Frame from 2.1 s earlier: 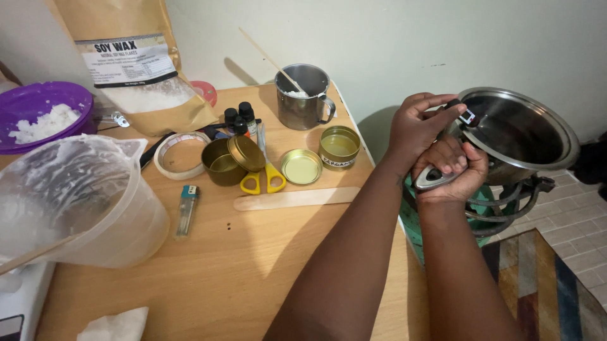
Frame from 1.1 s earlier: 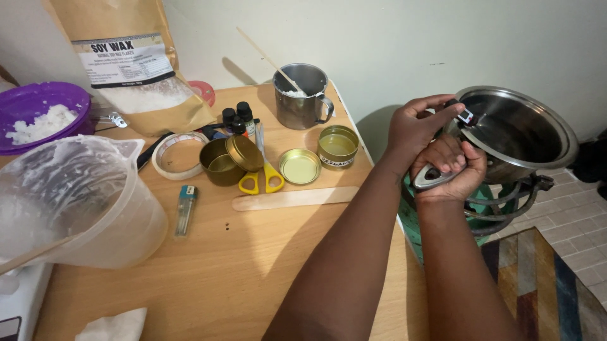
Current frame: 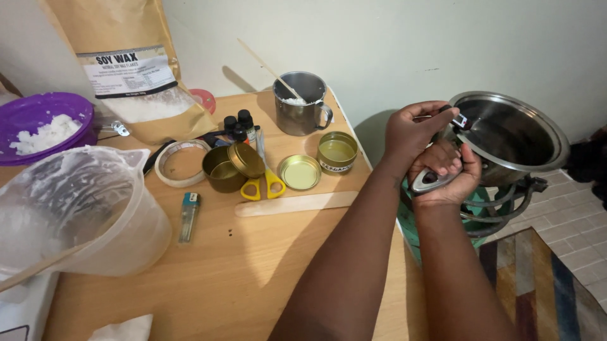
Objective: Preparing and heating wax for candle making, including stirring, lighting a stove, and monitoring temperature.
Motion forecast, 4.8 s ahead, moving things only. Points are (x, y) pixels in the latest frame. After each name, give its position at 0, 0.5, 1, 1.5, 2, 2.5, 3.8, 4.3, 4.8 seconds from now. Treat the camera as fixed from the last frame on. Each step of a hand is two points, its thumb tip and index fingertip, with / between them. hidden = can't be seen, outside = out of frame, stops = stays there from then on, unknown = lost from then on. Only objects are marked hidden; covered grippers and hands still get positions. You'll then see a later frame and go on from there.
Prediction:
black digital probe thermometer: (460, 120) (459, 121) (461, 121) (461, 122) (460, 121) (461, 122) (431, 83) (414, 74) (403, 79)
left hand: (455, 114)/(445, 106) (455, 114)/(445, 105) (455, 114)/(445, 105) (454, 113)/(448, 108) (455, 113)/(449, 109) (455, 114)/(449, 108) (405, 96)/(404, 92) (413, 96)/(408, 88) (419, 99)/(412, 87)

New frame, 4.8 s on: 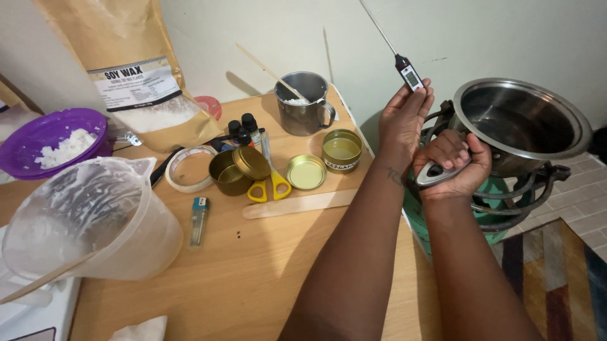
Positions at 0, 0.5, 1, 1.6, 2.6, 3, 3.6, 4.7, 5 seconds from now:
black digital probe thermometer: (407, 71) (432, 73) (426, 65) (399, 80) (396, 81) (401, 71) (393, 85) stops

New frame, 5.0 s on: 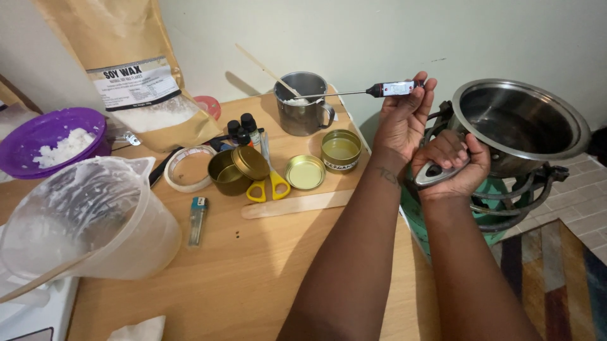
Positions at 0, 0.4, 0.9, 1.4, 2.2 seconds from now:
black digital probe thermometer: (391, 89) (392, 90) (454, 63) (484, 73) (481, 85)
left hand: (420, 90)/(414, 82) (421, 90)/(415, 83) (444, 87)/(441, 75) (473, 67)/(474, 66) (519, 75)/(507, 91)

